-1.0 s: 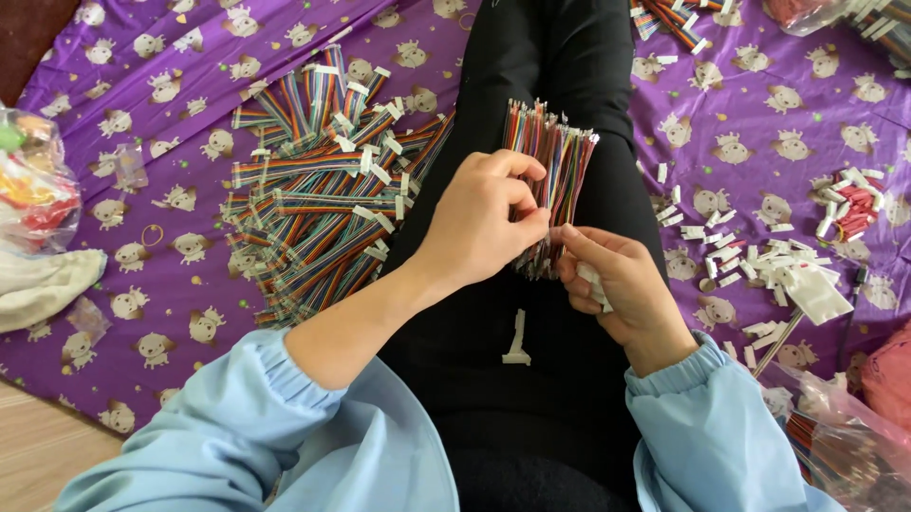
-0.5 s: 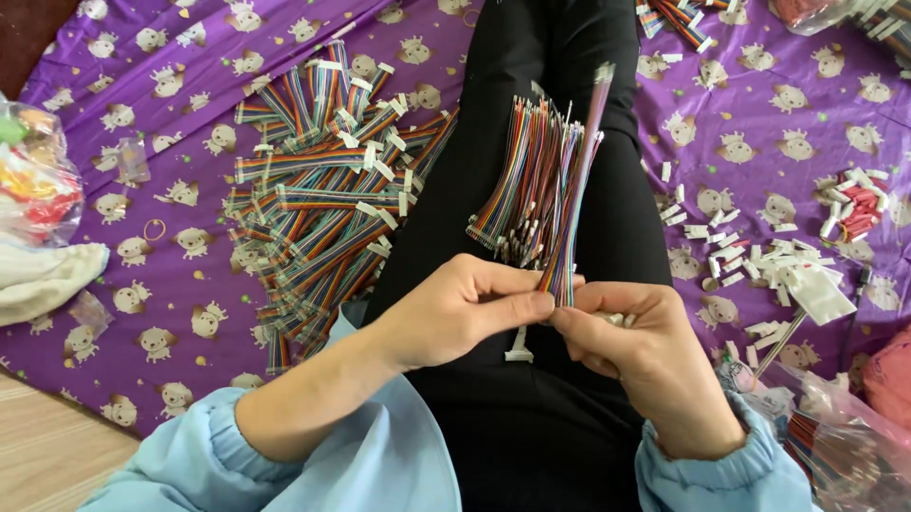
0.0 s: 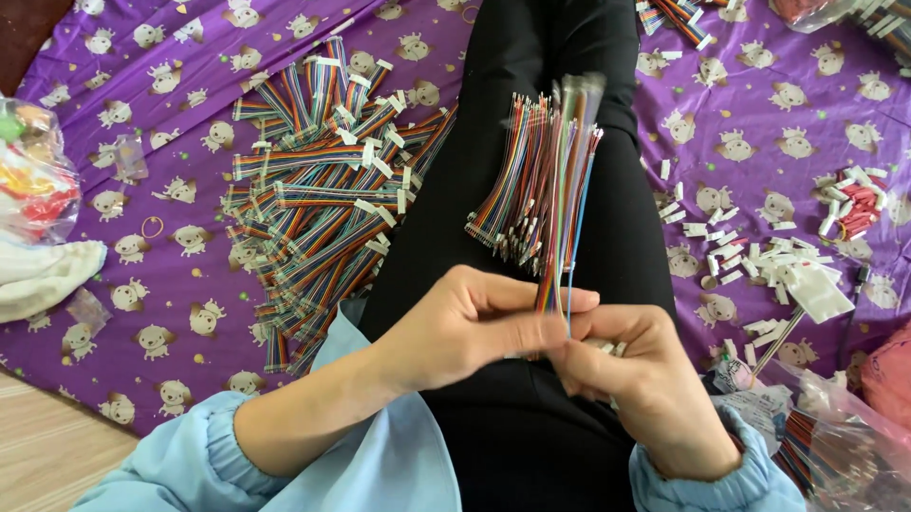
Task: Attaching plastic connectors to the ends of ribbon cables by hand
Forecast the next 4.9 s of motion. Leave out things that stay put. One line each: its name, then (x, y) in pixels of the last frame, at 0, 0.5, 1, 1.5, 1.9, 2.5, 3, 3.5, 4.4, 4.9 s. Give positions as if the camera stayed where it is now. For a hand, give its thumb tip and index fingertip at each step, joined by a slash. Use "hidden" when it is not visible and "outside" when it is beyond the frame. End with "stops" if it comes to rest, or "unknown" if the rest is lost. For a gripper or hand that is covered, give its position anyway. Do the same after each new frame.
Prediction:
rainbow ribbon cable: (565, 213) (543, 241) (524, 265) (513, 288) (510, 328) (502, 334) (489, 328) (501, 340) (506, 348) (499, 360)
handful of white plastic connectors: (609, 351) (591, 354) (584, 361) (597, 353) (616, 314) (621, 290) (605, 333) (606, 321) (598, 330) (608, 317)
left hand: (561, 331)/(591, 300) (560, 296)/(575, 286) (531, 191)/(548, 199) (556, 208)/(568, 217) (574, 274)/(573, 286) (566, 285)/(567, 307) (569, 285)/(565, 304) (568, 300)/(548, 318) (561, 308)/(565, 316) (556, 325)/(566, 334)
right hand: (546, 341)/(558, 377) (533, 348)/(514, 354) (527, 354)/(542, 387) (530, 355)/(520, 364) (594, 236)/(555, 240) (556, 260)/(543, 251) (582, 250)/(565, 288) (577, 254)/(554, 280) (578, 259)/(562, 283) (550, 284)/(536, 272)

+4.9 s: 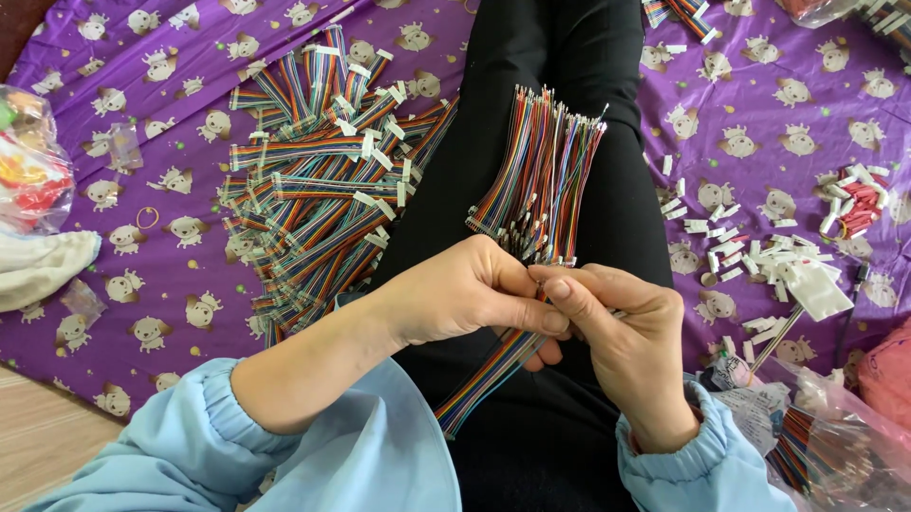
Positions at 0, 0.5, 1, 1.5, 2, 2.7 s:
rainbow ribbon cable: (501, 358) (484, 324) (495, 316) (493, 315) (482, 328) (502, 317)
handful of white plastic connectors: (612, 316) (594, 321) (596, 327) (589, 330) (595, 334) (627, 305)
left hand: (560, 323)/(569, 333) (571, 287)/(566, 310) (570, 285)/(546, 318) (560, 294)/(565, 295) (567, 294)/(568, 294) (551, 290)/(561, 283)
right hand: (554, 281)/(539, 269) (585, 256)/(563, 246) (591, 253)/(561, 258) (565, 259)/(554, 252) (577, 264)/(562, 253) (576, 262)/(557, 264)

